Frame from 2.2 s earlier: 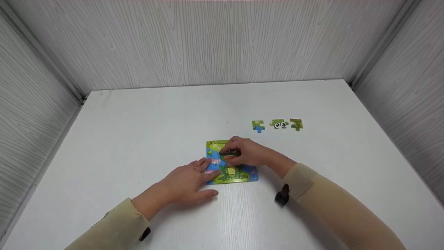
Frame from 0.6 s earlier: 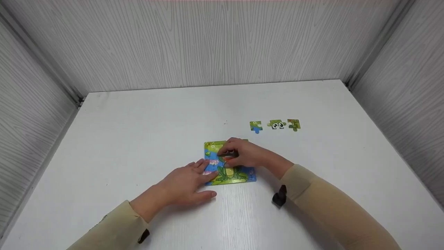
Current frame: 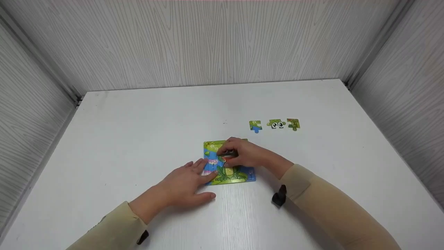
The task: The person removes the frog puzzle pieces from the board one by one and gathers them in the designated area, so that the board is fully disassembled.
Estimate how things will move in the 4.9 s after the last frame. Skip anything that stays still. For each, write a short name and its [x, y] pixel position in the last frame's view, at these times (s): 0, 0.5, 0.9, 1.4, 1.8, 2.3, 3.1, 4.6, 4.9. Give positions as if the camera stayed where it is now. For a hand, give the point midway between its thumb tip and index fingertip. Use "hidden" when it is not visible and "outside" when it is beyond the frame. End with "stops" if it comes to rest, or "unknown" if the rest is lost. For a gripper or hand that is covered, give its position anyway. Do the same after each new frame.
blue puzzle piece with pink lotus: [214, 160] [215, 161] [215, 160] [215, 160] [216, 158] [223, 151] [256, 144] [261, 147] [261, 147]
right hand: [217, 157] [217, 157] [218, 156] [216, 156] [217, 152] [225, 145] [258, 137] [263, 141] [263, 142]

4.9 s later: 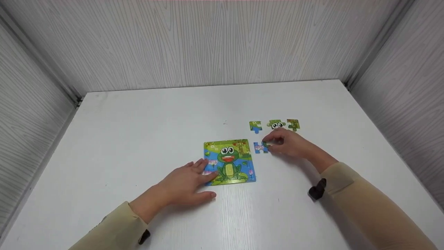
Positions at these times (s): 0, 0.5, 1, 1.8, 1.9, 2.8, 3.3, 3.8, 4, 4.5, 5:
right hand: [263, 142] [263, 142] [263, 139] [253, 133] [248, 135] [226, 155] stops

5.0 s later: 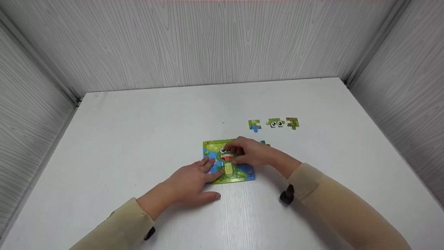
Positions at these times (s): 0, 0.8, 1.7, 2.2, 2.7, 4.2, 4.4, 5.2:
puzzle piece with red frog mouth: [228, 159] [227, 159] [226, 157] [241, 142] [266, 138] [281, 142] stops
right hand: [225, 153] [225, 154] [225, 150] [240, 137] [266, 132] [282, 137] [282, 137] [264, 135]

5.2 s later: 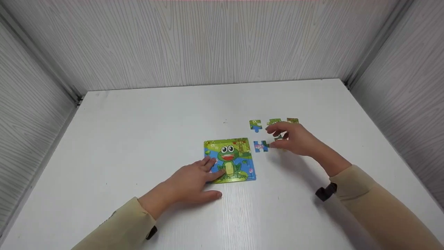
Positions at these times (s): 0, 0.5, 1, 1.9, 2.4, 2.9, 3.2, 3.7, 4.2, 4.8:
blue and green puzzle piece: [243, 158] [243, 158] [243, 159] [242, 159] [242, 159] [242, 159] [242, 158] [243, 159] [244, 158] [254, 153]
right hand: [265, 135] [246, 143] [236, 154] [235, 156] [235, 156] [235, 156] [235, 156] [237, 155] [241, 156] [252, 148]

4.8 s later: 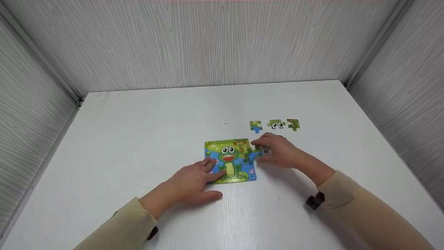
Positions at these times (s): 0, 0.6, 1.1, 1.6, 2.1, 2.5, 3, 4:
blue and green puzzle piece: [255, 153] [280, 142] [297, 136] [300, 137] [301, 140] stops
right hand: [252, 149] [277, 140] [294, 133] [299, 134] [300, 136] stops

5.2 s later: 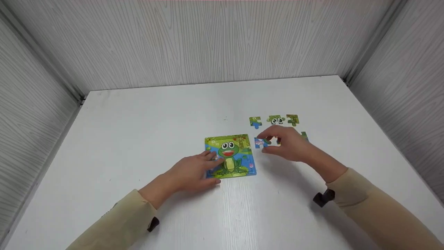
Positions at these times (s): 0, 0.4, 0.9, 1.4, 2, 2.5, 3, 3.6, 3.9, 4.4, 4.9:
corner puzzle piece with lotus and lily pad: [218, 169] [218, 169] [216, 169] [216, 169] [216, 168] [216, 168] [216, 167] [216, 168] [216, 168] [216, 167] [219, 157]

